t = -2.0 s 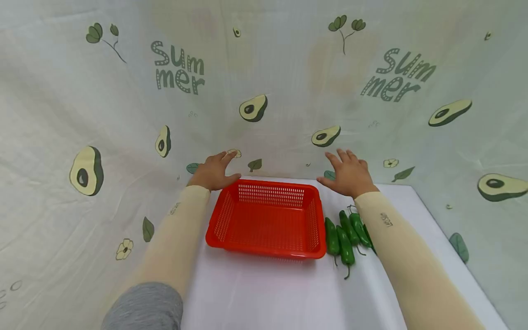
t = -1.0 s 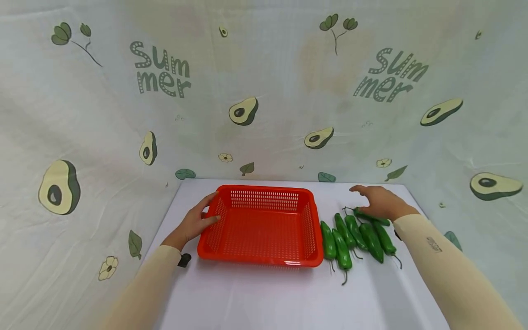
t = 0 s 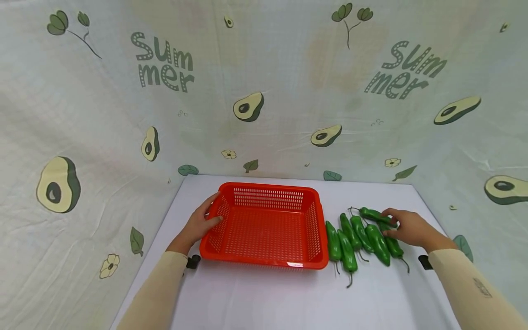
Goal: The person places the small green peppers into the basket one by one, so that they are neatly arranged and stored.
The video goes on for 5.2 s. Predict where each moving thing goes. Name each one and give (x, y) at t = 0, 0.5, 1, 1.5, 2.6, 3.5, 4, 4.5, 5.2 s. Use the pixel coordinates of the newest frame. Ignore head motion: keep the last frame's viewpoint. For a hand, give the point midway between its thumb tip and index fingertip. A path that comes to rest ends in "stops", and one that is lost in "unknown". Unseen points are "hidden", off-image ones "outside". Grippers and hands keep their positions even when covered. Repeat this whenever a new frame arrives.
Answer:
small green pepper: (391, 242) (391, 242) (391, 242) (390, 243) (392, 242) (390, 238) (386, 233) (366, 214) (319, 197)
right hand: (387, 229) (391, 233) (389, 234) (387, 235) (390, 234) (388, 230) (384, 223) (367, 205) (319, 186)

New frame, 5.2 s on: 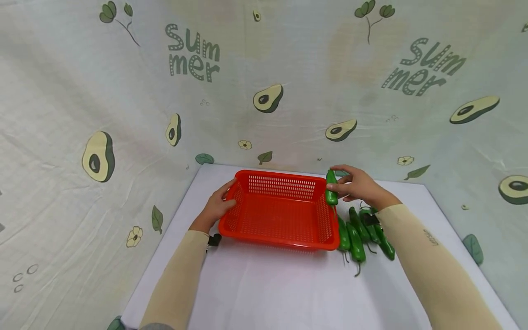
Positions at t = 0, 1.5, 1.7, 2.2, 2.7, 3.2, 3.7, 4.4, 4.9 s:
small green pepper: (332, 188) (260, 193) (257, 196) (250, 206) (249, 206) (248, 209) stops
right hand: (332, 178) (260, 185) (257, 189) (251, 198) (252, 199) (253, 202) stops

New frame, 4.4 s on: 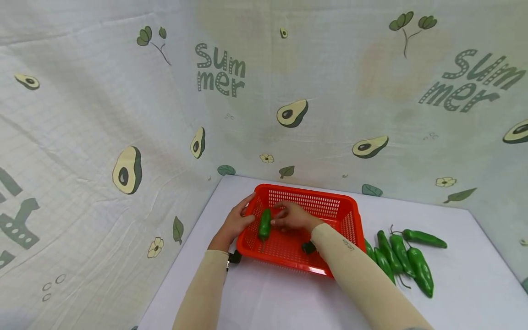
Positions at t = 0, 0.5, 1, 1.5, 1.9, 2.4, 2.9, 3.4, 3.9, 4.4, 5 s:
right hand: (273, 218) (274, 218) (274, 219) (277, 217) (278, 214) (308, 206) (367, 214) (406, 240) (435, 259) (433, 261) (428, 259)

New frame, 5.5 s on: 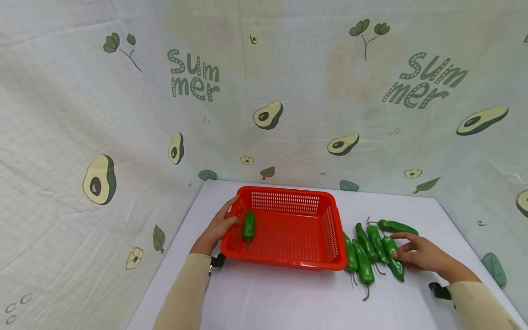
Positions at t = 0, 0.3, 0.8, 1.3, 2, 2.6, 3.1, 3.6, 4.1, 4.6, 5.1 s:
small green pepper: (394, 258) (393, 259) (393, 260) (396, 260) (400, 258) (393, 246) (367, 223) (335, 210) (299, 212) (276, 214) (259, 219)
right hand: (398, 248) (399, 250) (399, 250) (401, 250) (403, 248) (394, 236) (366, 214) (333, 201) (299, 204) (275, 206) (258, 210)

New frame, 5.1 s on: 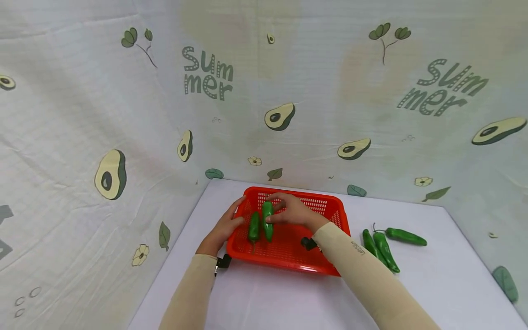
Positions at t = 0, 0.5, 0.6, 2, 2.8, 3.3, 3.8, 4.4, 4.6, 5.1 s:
small green pepper: (268, 221) (260, 223) (260, 225) (265, 232) stops
right hand: (266, 212) (259, 215) (259, 216) (265, 225) stops

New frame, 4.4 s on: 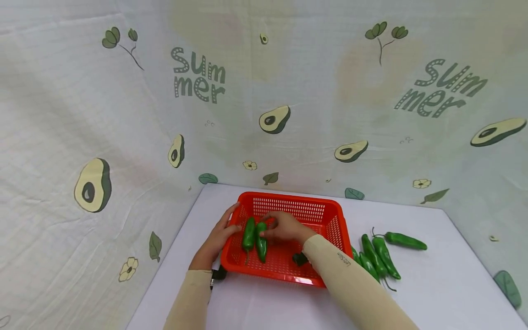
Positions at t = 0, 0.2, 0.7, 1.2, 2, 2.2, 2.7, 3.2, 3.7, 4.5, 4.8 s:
right hand: (261, 232) (262, 231) (263, 232) (264, 232) (264, 228) (271, 217) (330, 212) (380, 235) (393, 248) stops

